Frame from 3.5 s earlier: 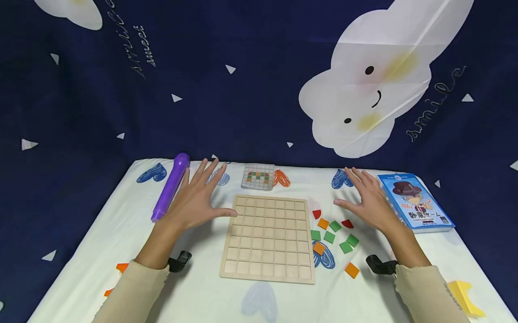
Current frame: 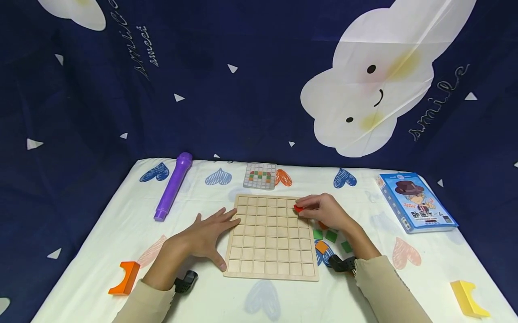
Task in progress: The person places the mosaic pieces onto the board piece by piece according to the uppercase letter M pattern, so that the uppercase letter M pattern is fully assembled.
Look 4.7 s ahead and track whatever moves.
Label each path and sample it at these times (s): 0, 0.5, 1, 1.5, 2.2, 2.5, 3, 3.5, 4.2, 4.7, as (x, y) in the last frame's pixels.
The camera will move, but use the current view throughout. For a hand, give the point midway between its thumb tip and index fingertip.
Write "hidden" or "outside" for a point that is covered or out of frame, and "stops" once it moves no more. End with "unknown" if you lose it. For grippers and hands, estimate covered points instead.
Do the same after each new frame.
red quarter-circle mosaic piece: (298, 209) (281, 213) (267, 215) (256, 217) (252, 220) stops
right hand: (292, 211) (274, 218) (259, 219) (249, 218) (245, 225) (246, 225) (244, 225) (245, 225) (245, 224) (248, 219)

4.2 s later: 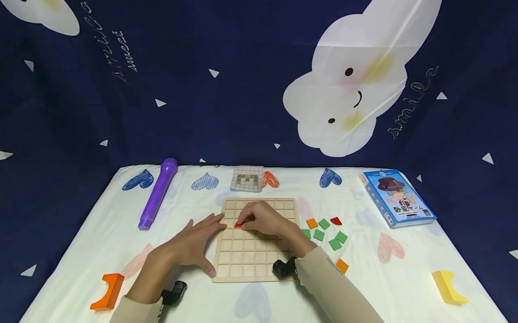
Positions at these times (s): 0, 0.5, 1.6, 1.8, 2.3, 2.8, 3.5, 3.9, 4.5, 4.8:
green square mosaic piece: (324, 223) (324, 223) (324, 223) (324, 223) (324, 223) (324, 223) (324, 224) (323, 223) (317, 214) (308, 213)
right hand: (233, 228) (236, 222) (293, 211) (306, 213) (319, 223) (319, 227) (320, 228) (319, 224) (314, 215) (305, 215)

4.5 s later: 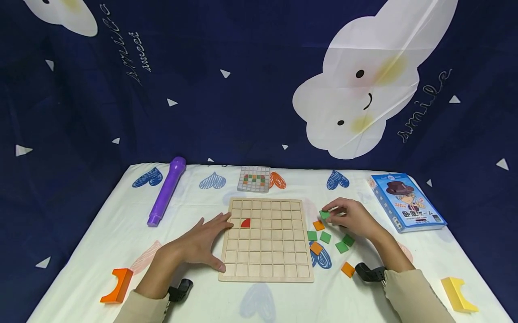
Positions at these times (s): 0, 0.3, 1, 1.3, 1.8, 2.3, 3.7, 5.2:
green square mosaic piece: (325, 215) (316, 215) (284, 214) (271, 216) (259, 220) stops
right hand: (321, 217) (312, 216) (280, 216) (266, 217) (253, 222) (249, 226) (249, 227) (308, 215)

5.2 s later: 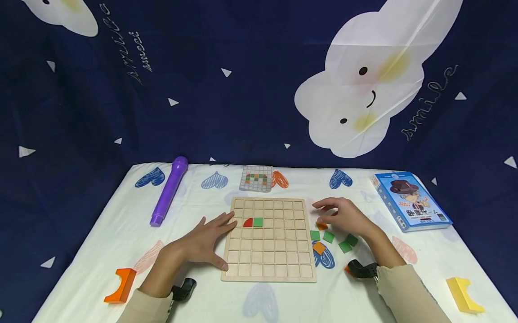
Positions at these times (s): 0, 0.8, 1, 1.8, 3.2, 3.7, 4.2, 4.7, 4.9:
orange square mosaic piece: (321, 225) (321, 225) (321, 225) (322, 225) (320, 219) (302, 216) (288, 215) (276, 217) (273, 218)
right hand: (311, 214) (319, 227) (317, 229) (319, 232) (317, 221) (298, 218) (283, 217) (271, 217) (268, 220)

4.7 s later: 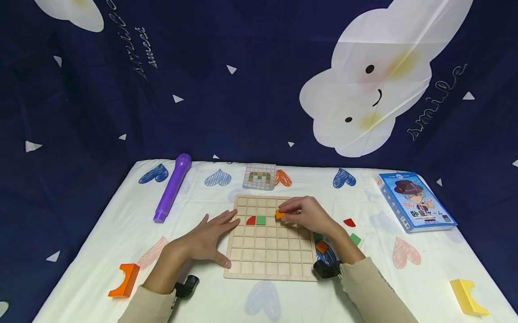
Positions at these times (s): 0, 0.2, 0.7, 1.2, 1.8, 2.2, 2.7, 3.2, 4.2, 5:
right hand: (274, 216) (271, 218) (267, 222) (266, 224) (265, 224) (265, 224) (266, 224) (274, 216) (328, 223) (329, 237)

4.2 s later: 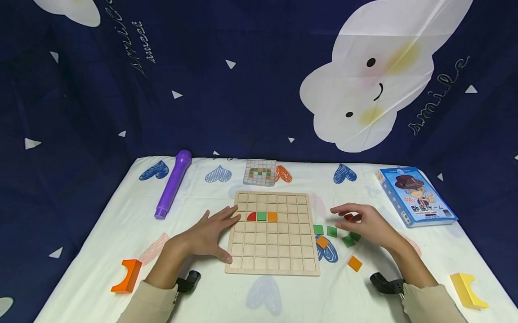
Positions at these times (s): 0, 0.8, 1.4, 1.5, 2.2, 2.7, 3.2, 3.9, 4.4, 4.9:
green square mosaic piece: (332, 231) (332, 231) (332, 232) (332, 232) (333, 229) (329, 223) (319, 220) (295, 215) (284, 216) (282, 218)
right hand: (329, 219) (329, 233) (327, 236) (327, 236) (329, 232) (324, 227) (313, 222) (291, 218) (279, 219) (277, 220)

